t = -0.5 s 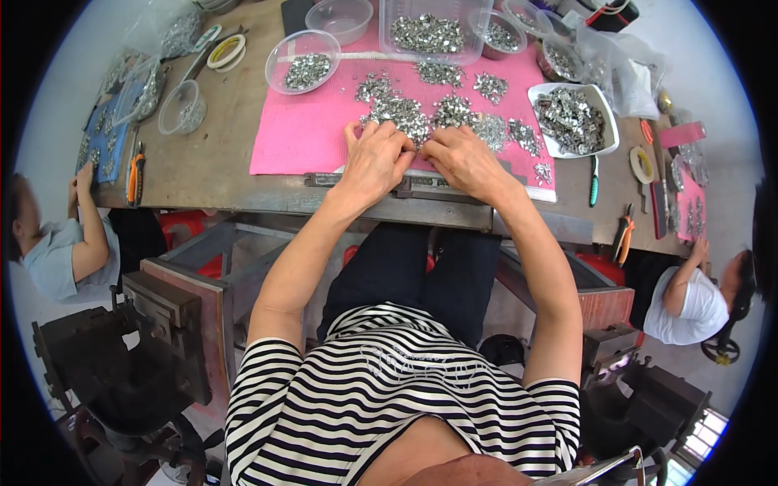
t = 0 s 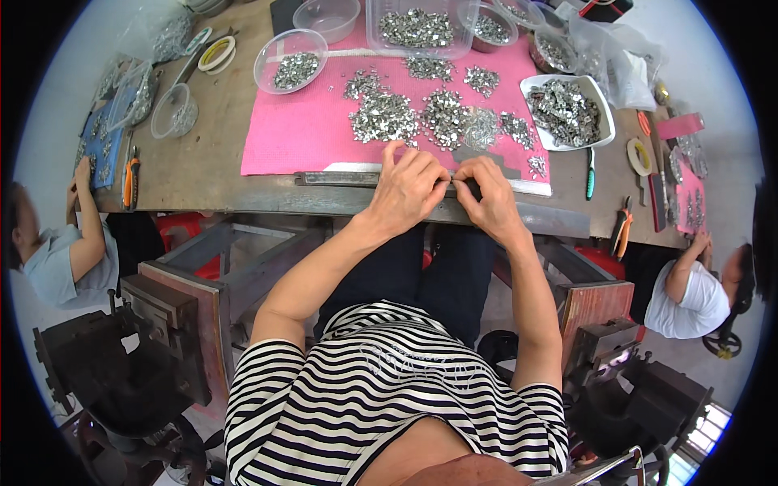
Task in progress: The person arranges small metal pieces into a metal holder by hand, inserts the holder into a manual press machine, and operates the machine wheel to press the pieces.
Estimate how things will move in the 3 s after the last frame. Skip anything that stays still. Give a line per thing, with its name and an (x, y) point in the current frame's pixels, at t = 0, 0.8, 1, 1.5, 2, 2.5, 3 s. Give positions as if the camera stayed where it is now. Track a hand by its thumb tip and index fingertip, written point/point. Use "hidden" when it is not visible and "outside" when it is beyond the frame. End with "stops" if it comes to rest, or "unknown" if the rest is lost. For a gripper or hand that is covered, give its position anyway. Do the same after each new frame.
small silver metal piece: hidden hidden hidden hidden (426, 146) (463, 174) (457, 177)
left hand: (443, 183)/(442, 178) (392, 167)/(395, 149) (399, 163)/(401, 139) (380, 171)/(381, 159) (389, 156)/(387, 153) (394, 153)/(393, 148) (389, 151)/(387, 148)
right hand: (458, 185)/(463, 177) (441, 148)/(430, 134) (432, 147)/(415, 128) (451, 158)/(441, 149) (430, 150)/(430, 145) (467, 178)/(469, 173) (463, 180)/(462, 175)

